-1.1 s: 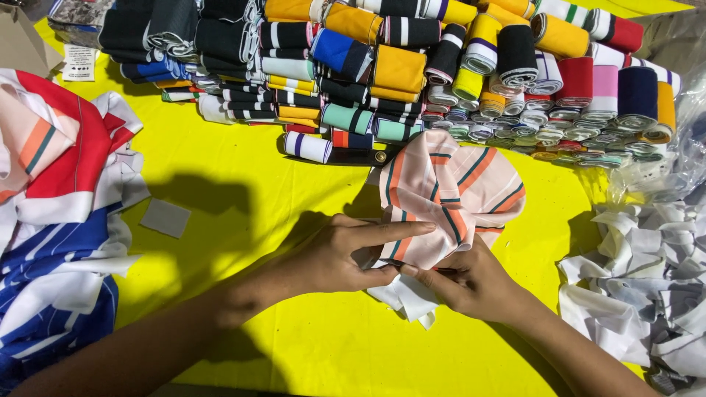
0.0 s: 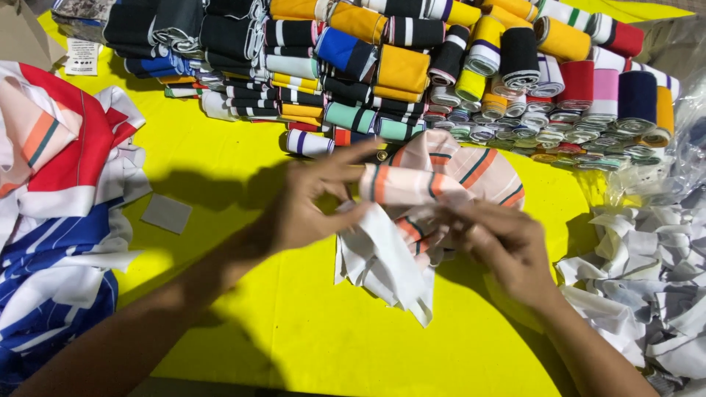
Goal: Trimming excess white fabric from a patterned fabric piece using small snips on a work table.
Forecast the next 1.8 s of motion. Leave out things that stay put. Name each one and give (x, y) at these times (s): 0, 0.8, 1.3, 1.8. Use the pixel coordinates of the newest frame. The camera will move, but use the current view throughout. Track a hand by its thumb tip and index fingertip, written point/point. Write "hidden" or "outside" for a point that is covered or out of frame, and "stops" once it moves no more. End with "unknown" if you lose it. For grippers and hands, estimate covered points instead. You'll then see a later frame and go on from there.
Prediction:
peach striped fabric piece with white edging: (425, 215) (439, 209) (441, 211) (434, 212)
left hand: (371, 212)/(383, 145) (404, 295)/(392, 273) (396, 251)/(407, 231) (390, 251)/(404, 205)
right hand: (467, 233)/(444, 222) (463, 209)/(463, 175) (426, 336)/(430, 219) (449, 249)/(440, 211)

